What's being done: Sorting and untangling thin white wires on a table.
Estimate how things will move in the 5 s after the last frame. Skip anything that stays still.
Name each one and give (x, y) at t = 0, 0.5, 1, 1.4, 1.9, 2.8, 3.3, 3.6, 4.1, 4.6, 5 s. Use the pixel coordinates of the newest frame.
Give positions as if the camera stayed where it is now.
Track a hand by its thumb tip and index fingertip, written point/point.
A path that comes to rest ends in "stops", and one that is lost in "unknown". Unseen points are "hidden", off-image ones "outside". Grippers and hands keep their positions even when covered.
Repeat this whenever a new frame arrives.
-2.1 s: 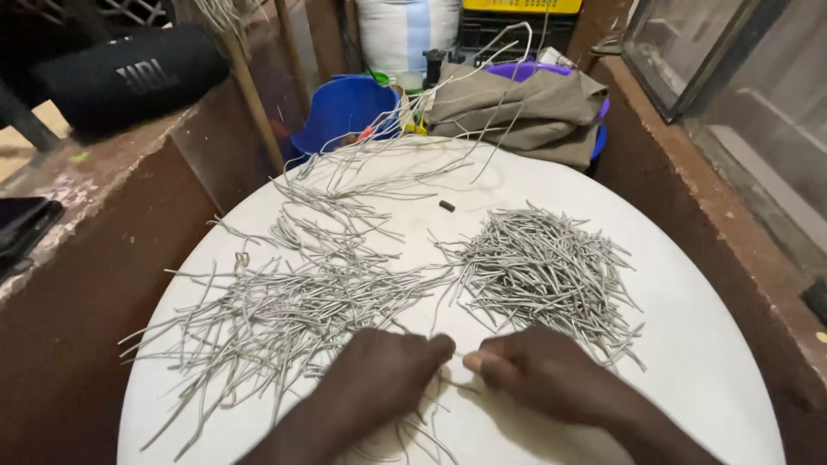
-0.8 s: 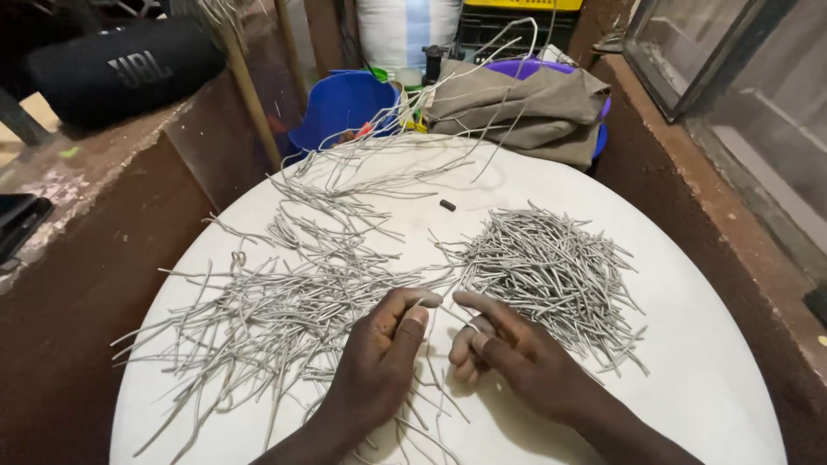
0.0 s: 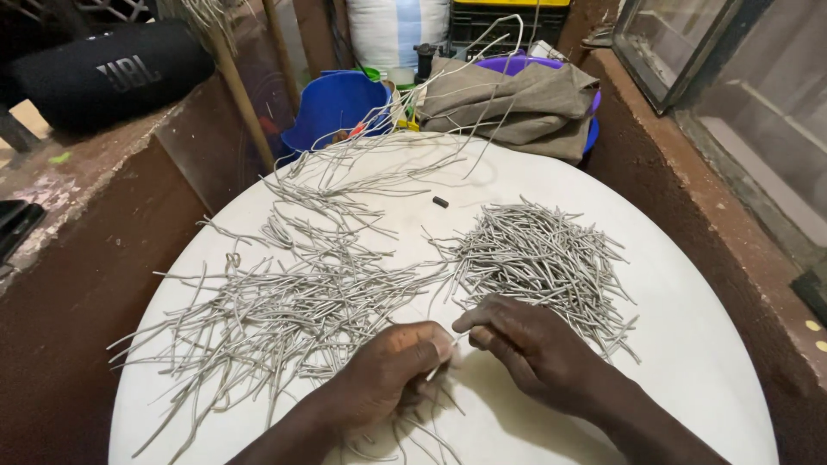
thin white wire: (455, 341) (460, 335) (452, 328) (452, 337) (450, 325) (440, 328) (441, 342) (449, 369) (465, 336) (455, 351) (469, 357)
left hand: (452, 344)/(456, 366) (449, 344)/(465, 365) (442, 349)/(457, 381) (454, 366)/(471, 371) (457, 344)/(449, 367) (424, 322)/(455, 358) (435, 348)/(441, 364) (443, 376)/(427, 396) (449, 355)/(464, 373) (453, 364)/(469, 375) (458, 367)/(441, 397)
right hand: (475, 334)/(461, 332) (483, 327)/(475, 333) (481, 325)/(468, 339) (476, 330)/(484, 364) (474, 326)/(487, 364) (467, 325)/(472, 361) (453, 335)/(461, 381) (457, 360)/(508, 393) (488, 302)/(483, 355) (456, 326)/(478, 379) (470, 325)/(506, 361)

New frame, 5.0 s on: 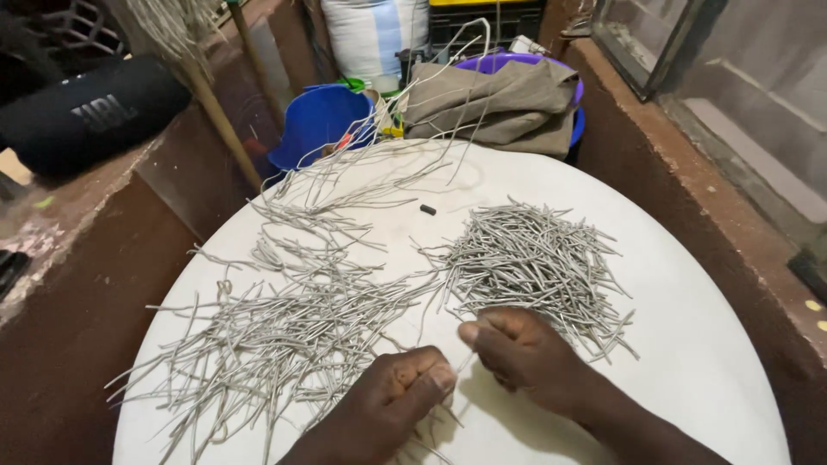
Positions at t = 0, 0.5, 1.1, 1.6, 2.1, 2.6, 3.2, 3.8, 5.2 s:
thin white wire: (464, 362) (452, 382) (460, 353) (442, 336) (438, 332) (448, 329) (448, 336) (432, 338) (453, 329)
left hand: (453, 374)/(437, 405) (440, 386)/(455, 414) (437, 362)/(458, 373) (415, 340)/(432, 347) (430, 341)/(440, 326) (429, 331)/(438, 331) (429, 354)/(437, 342) (421, 333)/(446, 338) (428, 347)/(437, 326)
right hand: (463, 330)/(502, 362) (453, 352)/(468, 399) (478, 321)/(495, 364) (462, 325)/(466, 371) (455, 332)/(463, 383) (465, 319)/(475, 374) (463, 327)/(501, 368) (445, 332)/(441, 386) (467, 321)/(508, 368)

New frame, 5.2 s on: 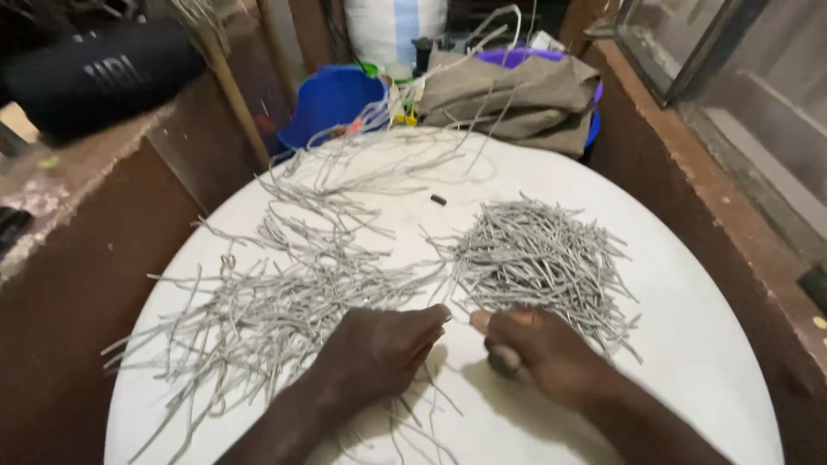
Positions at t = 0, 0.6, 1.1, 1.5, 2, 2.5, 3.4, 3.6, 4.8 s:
thin white wire: (460, 320) (450, 311) (472, 320) (445, 310) (460, 331) (475, 348) (449, 324) (460, 333) (556, 239)
left hand: (434, 336)/(444, 316) (443, 321)/(457, 318) (450, 329)/(461, 308) (437, 315)/(451, 321) (442, 335)/(451, 334) (446, 368)/(464, 348) (444, 345)/(453, 310) (442, 372)/(457, 299) (420, 315)/(419, 254)
right hand: (475, 314)/(513, 363) (462, 317)/(437, 366) (488, 312)/(517, 365) (450, 321)/(447, 368) (478, 329)/(500, 380) (488, 342)/(543, 384) (453, 342)/(462, 367) (458, 326)/(468, 356) (548, 243)/(548, 241)

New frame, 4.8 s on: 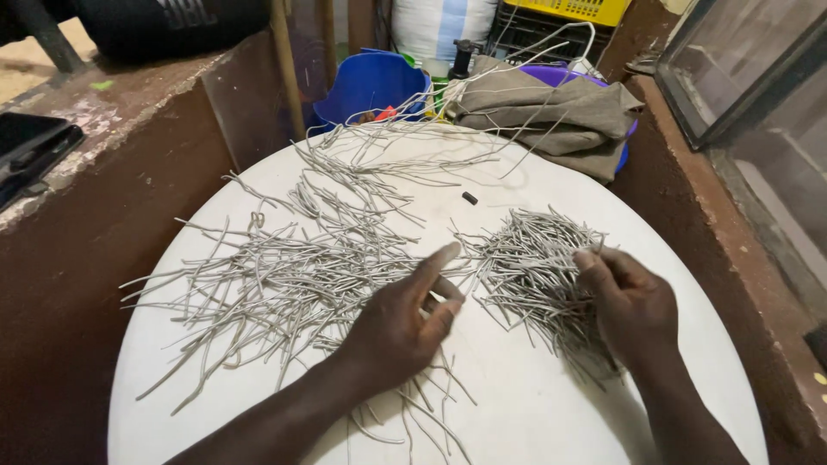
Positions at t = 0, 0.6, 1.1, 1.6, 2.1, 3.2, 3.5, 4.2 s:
short white wire piece: hidden hidden hidden hidden (463, 297) (458, 320) (474, 339) (576, 275)
left hand: (454, 304)/(460, 245) (423, 271)/(432, 225) (380, 235)/(386, 191) (390, 241)/(401, 211) (435, 309)/(438, 284) (422, 306)/(433, 272) (418, 300)/(429, 267) (411, 305)/(426, 286)
right hand: (581, 258)/(578, 256) (543, 274)/(542, 263) (445, 276)/(437, 265) (405, 315)/(404, 308) (513, 290)/(508, 275) (474, 313)/(468, 306) (491, 322)/(494, 331) (573, 278)/(570, 269)

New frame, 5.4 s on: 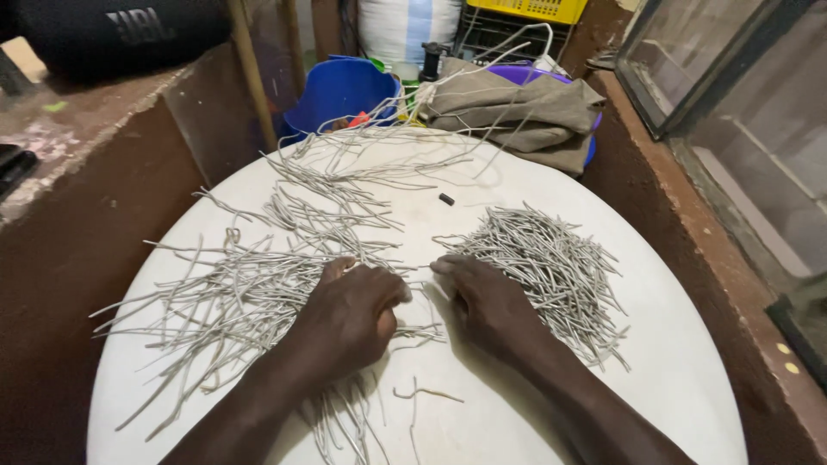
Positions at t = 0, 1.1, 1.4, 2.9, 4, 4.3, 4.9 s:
thin white wire: hidden (399, 339) (391, 319) (435, 284) (435, 303) (434, 293) (443, 306)
left hand: (382, 315)/(401, 305) (333, 251)/(347, 236) (332, 253)/(345, 234) (405, 296)/(415, 280) (405, 315)/(409, 331) (420, 306)/(428, 300) (408, 331)/(431, 307)
right hand: (431, 288)/(432, 273) (421, 349)/(419, 349) (395, 332)/(418, 343) (456, 287)/(453, 282) (453, 307)/(439, 315) (451, 295)/(445, 305) (458, 318)/(454, 325)

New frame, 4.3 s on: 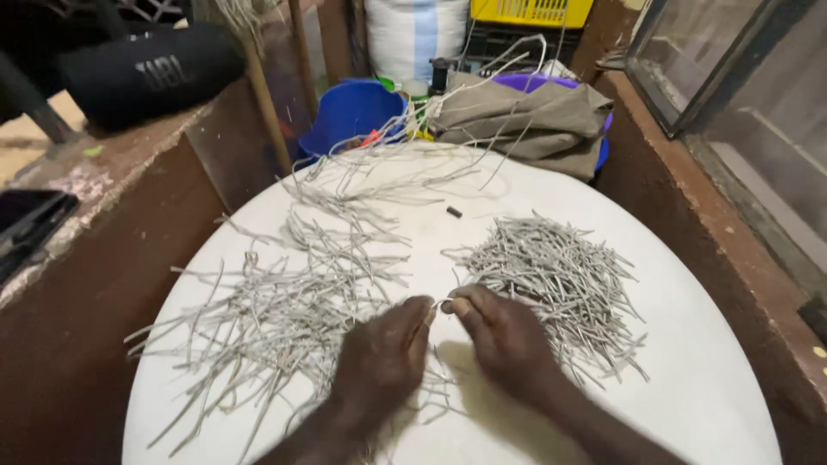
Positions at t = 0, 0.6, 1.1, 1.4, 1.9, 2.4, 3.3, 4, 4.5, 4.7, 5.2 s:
thin white wire: (439, 304) (448, 316) (452, 340) (439, 294) (461, 366) (433, 322) (433, 306) (439, 310) (449, 330) (433, 305) (454, 348)
left hand: (426, 316)/(434, 311) (415, 342)/(437, 317) (412, 363)/(427, 348) (429, 312)/(433, 309) (437, 373)/(447, 363) (417, 344)/(436, 277) (418, 306)/(431, 320) (424, 311)/(429, 318) (414, 355)/(422, 348) (422, 309)/(429, 317) (418, 369)/(424, 371)
right hand: (456, 305)/(452, 314) (463, 327)/(461, 334) (466, 350)/(483, 366) (456, 294)/(443, 318) (482, 371)/(480, 391) (469, 325)/(448, 317) (444, 320)/(437, 331) (453, 325)/(442, 333) (469, 343)/(467, 348) (443, 321)/(436, 335) (476, 365)/(485, 373)

